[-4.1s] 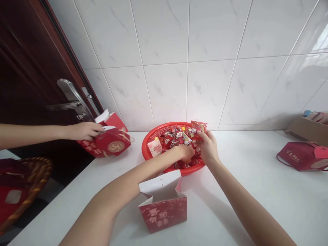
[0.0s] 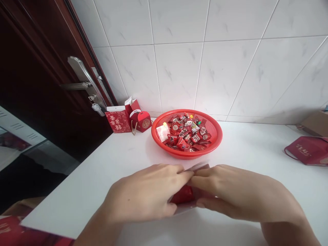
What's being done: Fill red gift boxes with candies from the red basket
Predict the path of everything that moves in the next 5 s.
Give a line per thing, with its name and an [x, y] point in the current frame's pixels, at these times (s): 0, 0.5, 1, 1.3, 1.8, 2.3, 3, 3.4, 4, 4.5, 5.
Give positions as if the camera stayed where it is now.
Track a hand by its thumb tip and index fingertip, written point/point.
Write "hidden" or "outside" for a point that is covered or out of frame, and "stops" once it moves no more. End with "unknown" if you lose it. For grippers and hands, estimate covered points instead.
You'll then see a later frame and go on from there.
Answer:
red floral gift box: [189, 191] [184, 179] [190, 179] [190, 178] stops
bunch of red snack packets: [183, 195] [186, 174] stops
red candy packet with gold print: hidden hidden hidden hidden hidden hidden hidden [188, 141] [188, 133] [190, 133] [190, 131]
right hand: [200, 202]/[194, 202] [199, 193]/[191, 189] [214, 139]/[211, 144] [202, 140]/[201, 143] [195, 144]/[197, 146] [198, 144]/[197, 147] [196, 143]/[191, 137] [195, 143]/[191, 140] [189, 134]/[188, 134] [188, 130]/[196, 134] [190, 128]/[196, 132]

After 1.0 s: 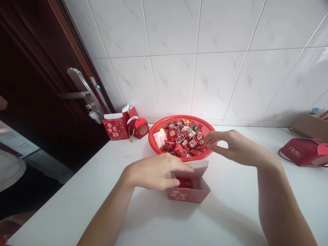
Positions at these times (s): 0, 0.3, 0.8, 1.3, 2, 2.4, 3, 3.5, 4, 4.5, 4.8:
red candy packet with gold print: hidden hidden hidden hidden hidden [185, 147] [184, 138] [186, 139] [186, 137] [189, 132] [189, 132]
left hand: [181, 183]/[197, 182] [185, 181]/[197, 178] [170, 141]/[167, 149] [180, 159]/[183, 159] [175, 159]/[184, 159] [176, 160]/[179, 163] [186, 139]/[186, 131] [188, 141]/[187, 132] [187, 140]/[186, 131] [183, 132]/[180, 130] [187, 135]/[185, 137]
right hand: [209, 144]/[206, 149] [198, 145]/[198, 149] [192, 149]/[194, 151] [195, 149]/[194, 152] [193, 148]/[188, 142] [192, 148]/[188, 145] [186, 140]/[185, 139] [184, 136]/[192, 139] [186, 134]/[192, 138] [193, 128]/[199, 132] [192, 129]/[198, 133]

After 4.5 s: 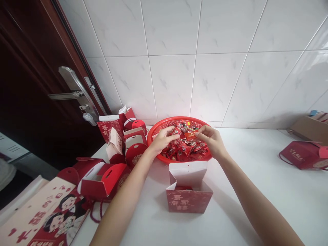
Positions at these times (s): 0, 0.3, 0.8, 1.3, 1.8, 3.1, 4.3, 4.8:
red floral gift box: [189, 191] [189, 191] [189, 191] [189, 191] [189, 191] [189, 191] hidden [199, 209]
red candy packet with gold print: [189, 135] [189, 136] [188, 137] [189, 136] [189, 138] [191, 137] [203, 182] [200, 204]
left hand: [183, 136]/[180, 133] [187, 139]/[185, 141] [185, 136]/[182, 139] [190, 135]/[187, 144] [192, 133]/[190, 143] [198, 144]/[194, 146] unknown
right hand: [193, 132]/[200, 136] [193, 133]/[199, 137] [192, 134]/[197, 137] [192, 134]/[197, 137] [193, 133]/[197, 136] [193, 140]/[201, 150] [210, 185]/[213, 193] [212, 192]/[215, 209]

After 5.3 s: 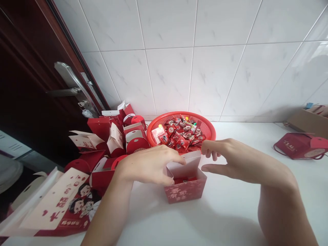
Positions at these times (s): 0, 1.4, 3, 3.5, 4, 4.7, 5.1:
red floral gift box: hidden [181, 179] [290, 145] [293, 144] [295, 143] stops
red gift box with rope handle: [107, 174] [107, 174] [107, 174] [107, 174] [107, 174] [123, 176] [170, 177]
right hand: [204, 164]/[207, 163] [191, 163]/[198, 161] [303, 133]/[297, 143] unknown

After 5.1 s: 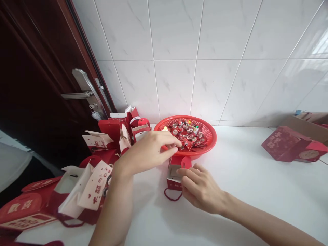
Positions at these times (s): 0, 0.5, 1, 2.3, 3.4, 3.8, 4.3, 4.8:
red gift box with rope handle: [177, 174] [188, 180] [191, 180] [190, 180] [182, 180] stops
red wrapped candy: hidden hidden hidden hidden hidden hidden [183, 138] [183, 127]
left hand: [176, 147]/[182, 150] [176, 170]/[182, 177] [175, 171]/[186, 170] [193, 197]/[193, 165] [177, 144]/[180, 145] [179, 144]/[180, 143] [188, 144]/[180, 144] [187, 131]/[186, 129]
right hand: [186, 181]/[183, 189] [190, 194]/[197, 187] [200, 178]/[206, 187] [193, 134]/[191, 133] [191, 145]/[184, 135] [189, 136]/[187, 133] [188, 144]/[188, 141] [185, 130]/[189, 132]

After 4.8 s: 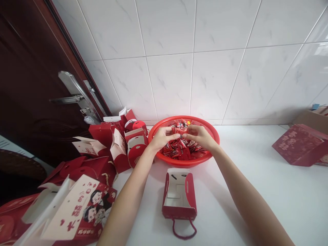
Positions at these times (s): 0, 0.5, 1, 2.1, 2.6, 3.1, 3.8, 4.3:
red wrapped candy: [180, 131] [180, 132] [180, 132] [171, 127] [171, 126] [172, 126] stops
left hand: [184, 135]/[183, 133] [185, 137]/[183, 134] [184, 139]/[182, 134] [176, 128]/[173, 127] [176, 128]/[173, 126] [179, 130]/[174, 129] [179, 129]/[174, 130] [179, 128]/[177, 128]
right hand: [182, 135]/[187, 135] [181, 135]/[189, 138] [180, 137]/[187, 137] [191, 144]/[188, 139] [191, 135]/[190, 138] [189, 130]/[192, 130] [192, 128]/[190, 126] [184, 133]/[186, 130]

